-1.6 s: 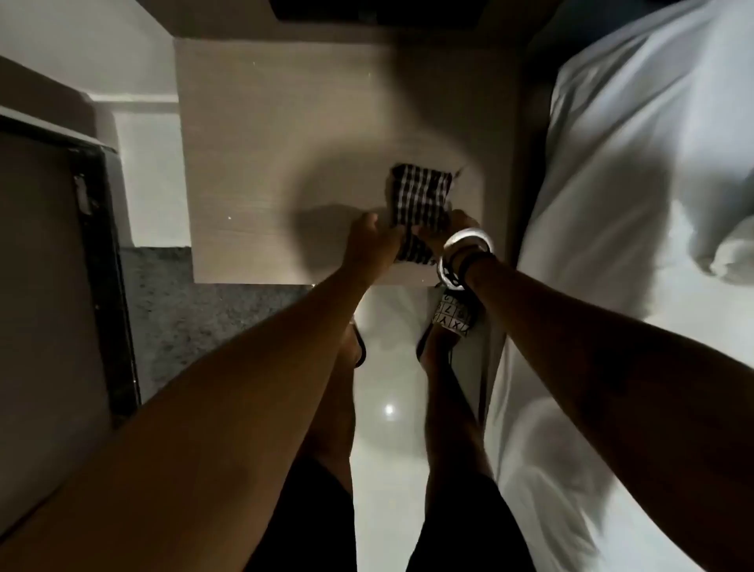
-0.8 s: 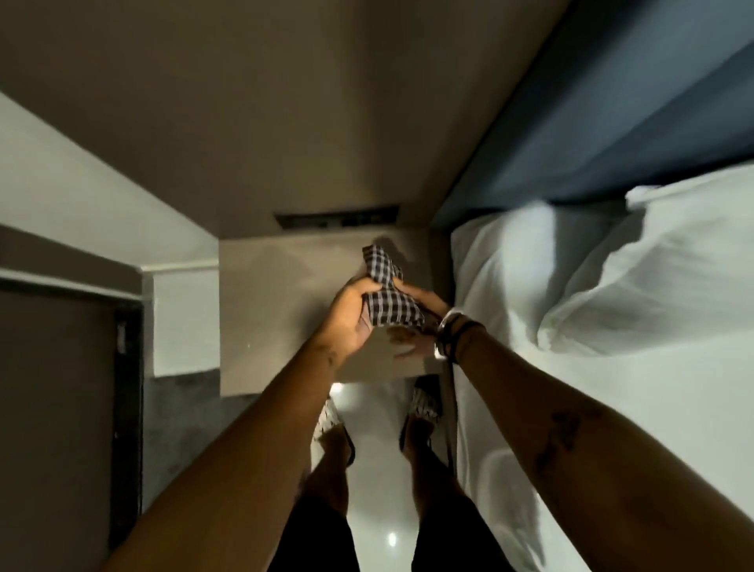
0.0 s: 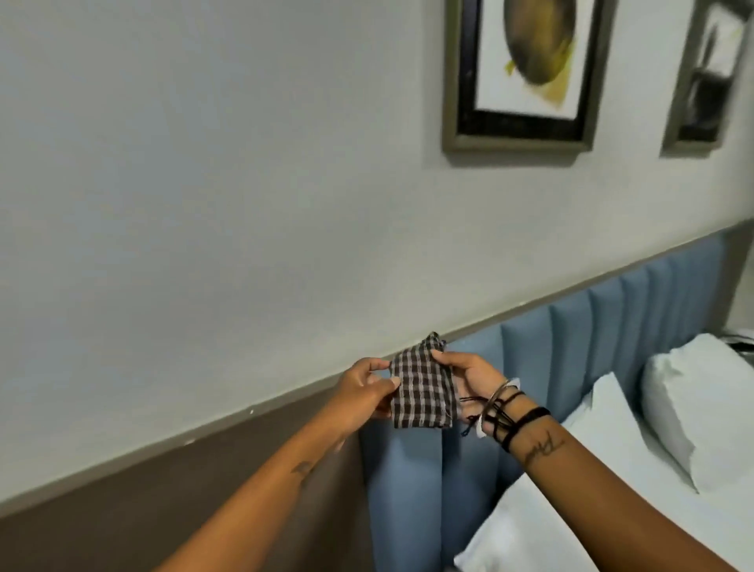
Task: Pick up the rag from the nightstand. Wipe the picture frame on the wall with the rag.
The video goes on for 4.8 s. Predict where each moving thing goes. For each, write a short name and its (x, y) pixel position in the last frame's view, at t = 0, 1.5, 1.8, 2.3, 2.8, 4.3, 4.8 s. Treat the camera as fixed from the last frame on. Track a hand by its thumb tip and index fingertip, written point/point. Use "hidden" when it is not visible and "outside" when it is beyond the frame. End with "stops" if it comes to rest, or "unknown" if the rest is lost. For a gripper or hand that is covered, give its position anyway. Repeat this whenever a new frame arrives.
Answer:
black and white checkered rag: (422, 386) (487, 21) outside (480, 60) outside (510, 136) (553, 129)
left hand: (397, 381)/(395, 368) (454, 67)/outside (461, 76)/outside (451, 47)/outside (459, 85)/outside (464, 91)/outside (461, 90)/outside
right hand: (428, 360)/(414, 370) outside outside (461, 74)/(449, 91) outside (493, 139)/(484, 148) (533, 109)/(519, 144)

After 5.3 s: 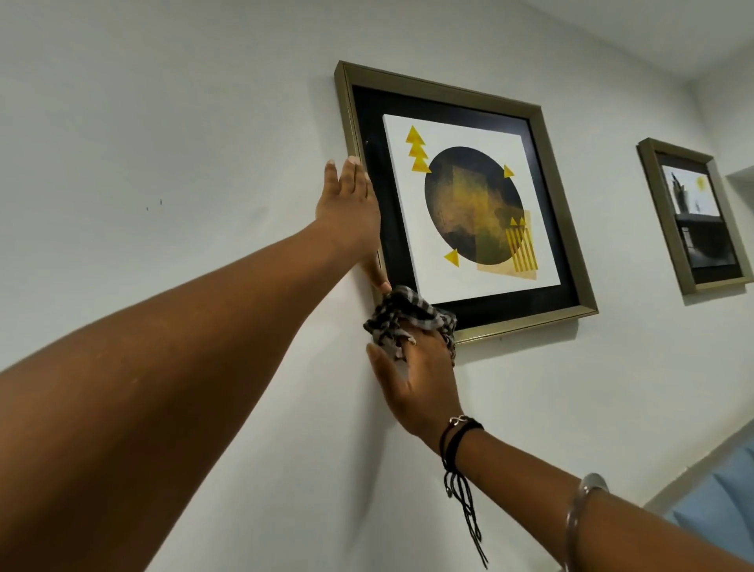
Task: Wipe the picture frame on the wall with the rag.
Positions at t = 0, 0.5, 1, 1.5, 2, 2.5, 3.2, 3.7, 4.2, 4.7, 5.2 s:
black and white checkered rag: (410, 322) (396, 209) (399, 192) (403, 253) (401, 277) (399, 272) (395, 251) (392, 183) (387, 149) (406, 250) (438, 334)
left hand: (379, 263)/(368, 174) (356, 257)/(365, 167) (364, 272)/(371, 179) (358, 242)/(364, 165) (349, 265)/(365, 170) (352, 271)/(366, 171) (353, 271)/(366, 168) (365, 281)/(368, 166) (380, 273)/(365, 171) (384, 268)/(365, 170) (387, 280)/(362, 169)
right hand: (373, 342)/(372, 333) (362, 229)/(352, 221) (358, 184)/(362, 165) (370, 265)/(394, 235) (352, 302)/(375, 257) (363, 310)/(385, 246) (360, 291)/(379, 225) (356, 225)/(366, 153) (356, 211)/(362, 129) (379, 295)/(384, 225) (424, 378)/(426, 314)

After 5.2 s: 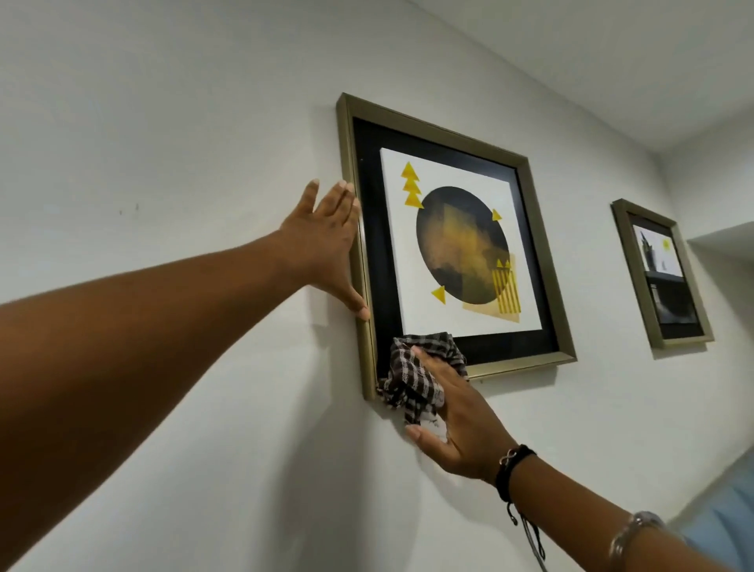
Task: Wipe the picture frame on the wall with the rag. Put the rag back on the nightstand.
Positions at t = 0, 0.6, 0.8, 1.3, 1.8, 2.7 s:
black and white checkered rag: (421, 373) (532, 355) (521, 370) outside hidden hidden
left hand: (372, 311)/(356, 195) (373, 314)/(364, 206) (374, 313)/(361, 199) outside unknown
right hand: (404, 420)/(410, 350) (493, 377)/(501, 355) (507, 406)/(508, 368) outside unknown

